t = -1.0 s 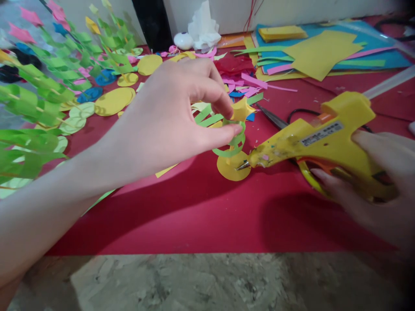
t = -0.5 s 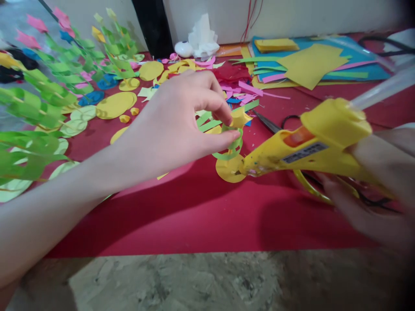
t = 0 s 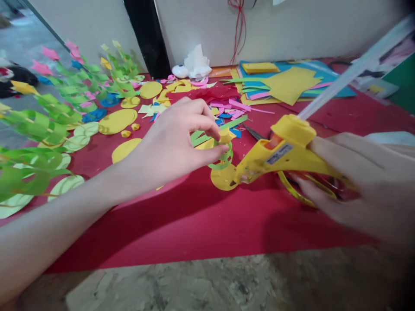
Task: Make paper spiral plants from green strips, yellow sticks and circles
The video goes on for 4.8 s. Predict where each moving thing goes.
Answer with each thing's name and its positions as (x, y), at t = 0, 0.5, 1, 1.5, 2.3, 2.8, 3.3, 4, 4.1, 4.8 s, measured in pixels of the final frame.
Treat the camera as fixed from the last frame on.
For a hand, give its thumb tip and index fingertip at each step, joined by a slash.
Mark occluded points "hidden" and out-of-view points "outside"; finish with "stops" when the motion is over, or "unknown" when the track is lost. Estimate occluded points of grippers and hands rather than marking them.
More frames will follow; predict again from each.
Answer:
yellow hot glue gun: hidden (330, 112) (329, 123) (340, 125) stops
green paper spiral on star-topped yellow stick: (224, 153) (226, 153) (229, 133) (232, 125) (233, 136) (234, 140) (228, 145) (230, 154) (230, 155) (239, 157)
left hand: (223, 148)/(218, 147) (225, 145)/(215, 146) (219, 123)/(209, 129) (217, 108)/(193, 125) (218, 117)/(206, 129) (222, 123)/(210, 131) (212, 143)/(218, 142) (216, 157)/(224, 152) (217, 158)/(226, 153) (228, 158)/(234, 152)

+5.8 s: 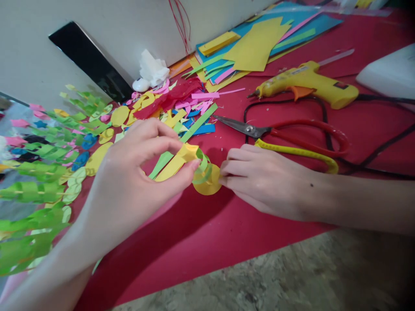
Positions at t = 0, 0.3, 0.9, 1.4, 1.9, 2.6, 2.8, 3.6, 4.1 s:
right hand: (230, 187)/(226, 189) (230, 188)/(231, 191) (231, 188)/(233, 192) (231, 189)/(234, 192) (230, 185)/(228, 189) (234, 172)/(208, 177) (234, 166)/(214, 171) (238, 182)/(230, 178) (237, 204)/(226, 198)

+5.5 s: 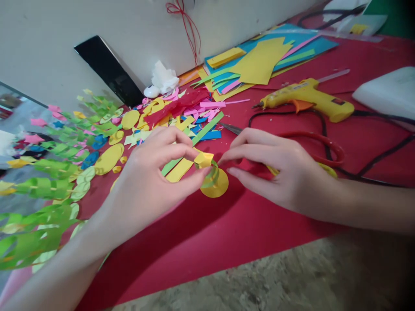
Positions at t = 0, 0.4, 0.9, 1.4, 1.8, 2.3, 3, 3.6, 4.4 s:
green paper spiral on star-topped yellow stick: (210, 173) (208, 173) (205, 173) (199, 173) (195, 176) (194, 176) (198, 166) (200, 177) (198, 178)
yellow paper circle base: (215, 183) (215, 183) (215, 183) (215, 183) (215, 183) (215, 183) (213, 188) (217, 215) (210, 214)
left hand: (204, 166)/(200, 166) (202, 167)/(198, 167) (206, 166)/(197, 165) (204, 176)/(192, 161) (173, 186)/(176, 187) (194, 210)/(207, 200) (195, 209)/(192, 202) (203, 217)/(185, 216) (207, 211)/(185, 208)
right hand: (235, 169)/(221, 165) (217, 160)/(206, 157) (212, 162)/(205, 159) (210, 167)/(201, 163) (206, 173)/(203, 164) (206, 173)/(202, 171) (209, 156)/(205, 149) (210, 159)/(205, 159) (213, 164)/(206, 166)

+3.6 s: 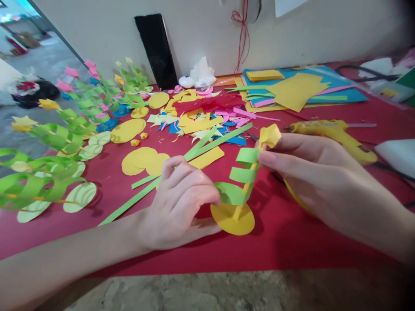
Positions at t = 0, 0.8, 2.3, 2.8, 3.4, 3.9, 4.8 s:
green paper spiral on star-topped yellow stick: (244, 175) (243, 175) (234, 172) (234, 171) stops
yellow paper circle base: (233, 216) (232, 213) (231, 186) stops
left hand: (223, 213)/(214, 207) (232, 209)/(216, 199) (221, 204)/(223, 202) (222, 204)/(226, 199) stops
right hand: (260, 161)/(257, 160) (260, 167)/(258, 166) (244, 174)/(243, 171) (245, 171)/(242, 167) (244, 170)/(245, 163) (242, 173)/(245, 159) (238, 173)/(244, 163)

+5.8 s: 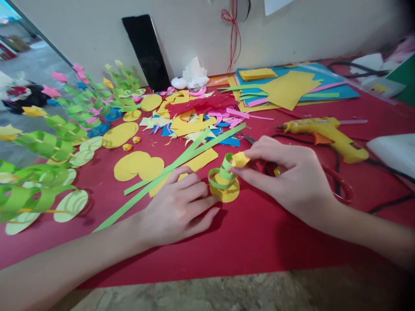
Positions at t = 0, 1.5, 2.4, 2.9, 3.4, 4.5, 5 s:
green paper spiral on star-topped yellow stick: (226, 171) (225, 174) (222, 170) (223, 180) (224, 173) stops
right hand: (234, 170)/(237, 167) (239, 177)/(233, 176) (236, 171)/(234, 173) (238, 179)/(239, 181) (239, 175)/(241, 177) (238, 174)/(241, 175) (237, 175)/(236, 179)

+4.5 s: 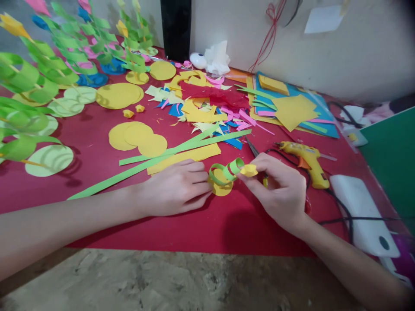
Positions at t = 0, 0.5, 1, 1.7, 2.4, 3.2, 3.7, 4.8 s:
left hand: (210, 194)/(211, 192) (210, 195)/(210, 193) (210, 195)/(211, 192) (211, 201)/(213, 196) (217, 227)/(231, 192) stops
right hand: (242, 176)/(246, 179) (241, 177)/(242, 181) (236, 177)/(239, 173) (240, 175)/(242, 173) (242, 174)/(246, 173) (237, 175)/(244, 162) (244, 174)/(249, 156) (244, 174)/(246, 166)

